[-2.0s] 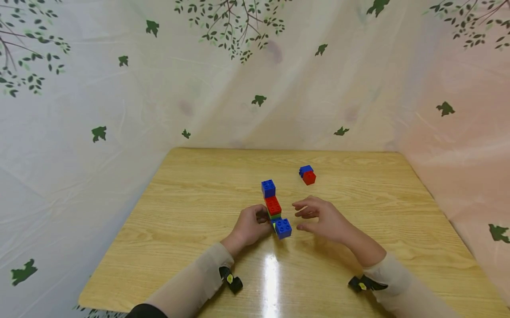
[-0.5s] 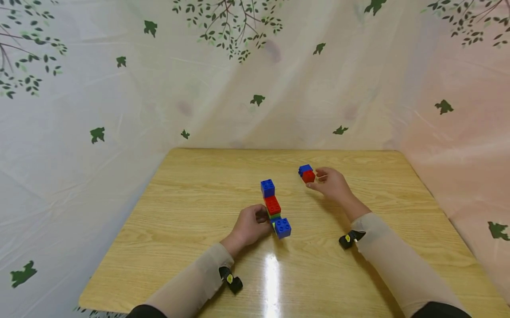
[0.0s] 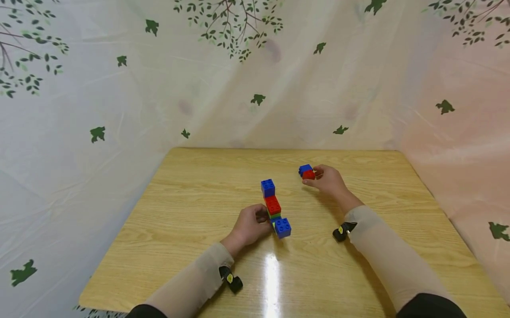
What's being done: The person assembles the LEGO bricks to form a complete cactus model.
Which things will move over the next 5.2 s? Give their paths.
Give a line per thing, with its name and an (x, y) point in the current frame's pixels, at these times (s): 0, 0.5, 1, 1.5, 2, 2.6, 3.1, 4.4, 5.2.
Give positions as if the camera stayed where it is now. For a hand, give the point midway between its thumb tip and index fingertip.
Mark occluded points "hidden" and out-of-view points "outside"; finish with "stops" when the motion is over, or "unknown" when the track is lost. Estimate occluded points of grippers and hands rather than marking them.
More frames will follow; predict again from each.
red square LEGO brick: (308, 176) (310, 174) (311, 174) (311, 175) (310, 174) (303, 177) (297, 180) (281, 192) (273, 197)
right hand: (309, 175) (309, 175) (310, 176) (311, 176) (310, 176) (303, 178) (297, 181) (281, 194) (275, 198)

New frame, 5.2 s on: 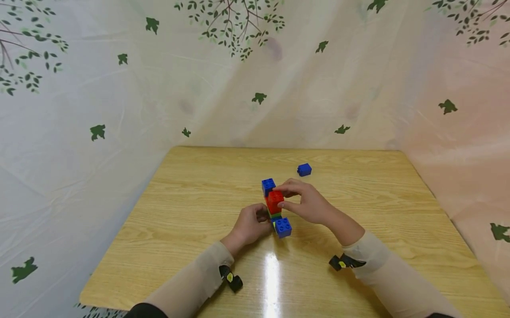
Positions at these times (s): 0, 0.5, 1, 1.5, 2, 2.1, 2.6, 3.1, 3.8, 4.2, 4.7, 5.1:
right hand: (276, 198) (276, 198) (274, 201) (274, 201) (275, 202) (275, 202) (279, 201) (289, 192) (299, 175) (304, 170) (308, 167) (306, 167)

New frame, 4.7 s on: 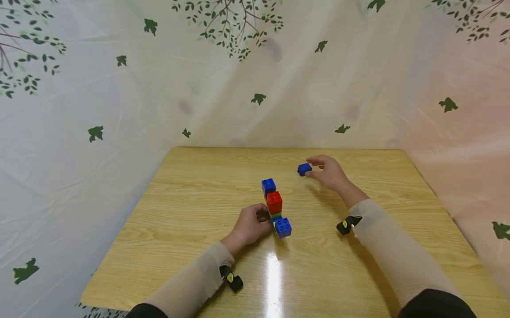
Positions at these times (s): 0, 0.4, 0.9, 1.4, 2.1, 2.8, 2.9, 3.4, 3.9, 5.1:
blue square LEGO brick: (304, 169) (305, 168) (304, 168) (306, 166) (308, 167) (307, 166) (306, 166) (303, 165) (299, 166) (289, 171)
right hand: (307, 167) (305, 166) (300, 167) (303, 166) (308, 167) (307, 164) (306, 164) (302, 165) (298, 166) (290, 171)

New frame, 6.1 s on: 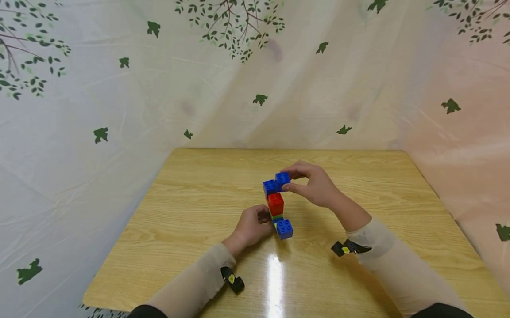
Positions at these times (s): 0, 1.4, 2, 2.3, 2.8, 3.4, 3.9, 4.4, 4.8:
blue square LEGO brick: (282, 181) (276, 192) (275, 194) (276, 194) (276, 194) (277, 192) (280, 193) (281, 192) (279, 189)
left hand: (276, 220) (276, 221) (276, 220) (276, 220) (275, 220) (278, 220) (280, 219) (275, 217) (266, 197)
right hand: (282, 180) (276, 190) (275, 192) (275, 191) (275, 192) (291, 206) (296, 224) (300, 215) (300, 213)

